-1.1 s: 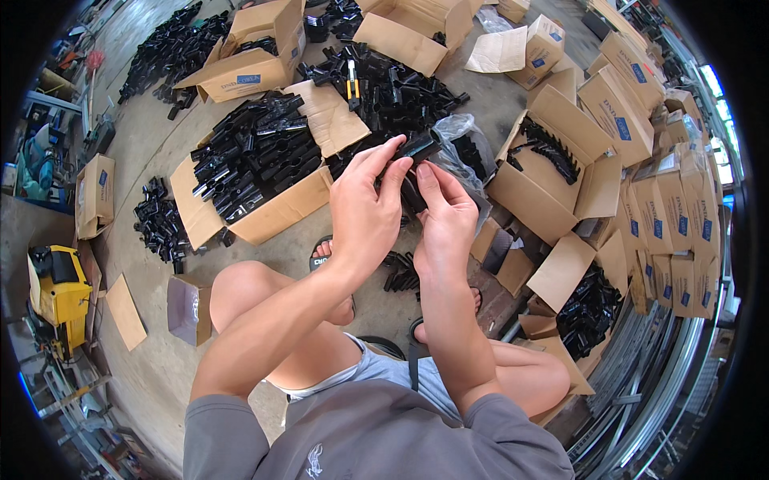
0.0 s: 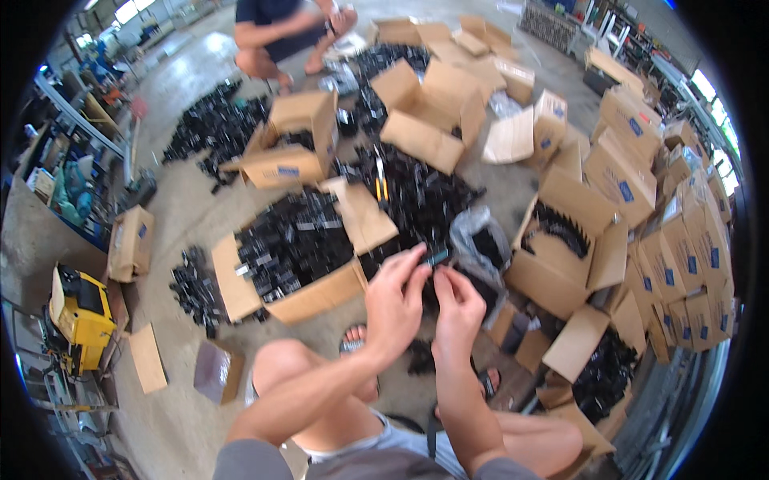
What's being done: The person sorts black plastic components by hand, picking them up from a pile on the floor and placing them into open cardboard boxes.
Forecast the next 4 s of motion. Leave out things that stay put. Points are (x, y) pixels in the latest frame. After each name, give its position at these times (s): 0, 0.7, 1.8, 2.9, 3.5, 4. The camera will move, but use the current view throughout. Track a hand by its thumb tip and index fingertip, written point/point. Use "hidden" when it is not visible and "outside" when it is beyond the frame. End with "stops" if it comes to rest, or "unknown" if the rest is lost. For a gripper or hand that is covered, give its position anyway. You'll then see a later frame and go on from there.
black plastic component: (433, 266) (433, 264) (438, 270) (451, 279) (463, 271) (563, 310)
left hand: (424, 269)/(420, 249) (426, 269)/(424, 251) (432, 274)/(432, 253) (446, 281)/(449, 263) (455, 269)/(459, 254) (566, 309)/(576, 292)
right hand: (439, 274)/(440, 268) (441, 276)/(440, 272) (438, 281)/(440, 276) (455, 286)/(452, 283) (472, 288)/(471, 283) (556, 318)/(554, 313)

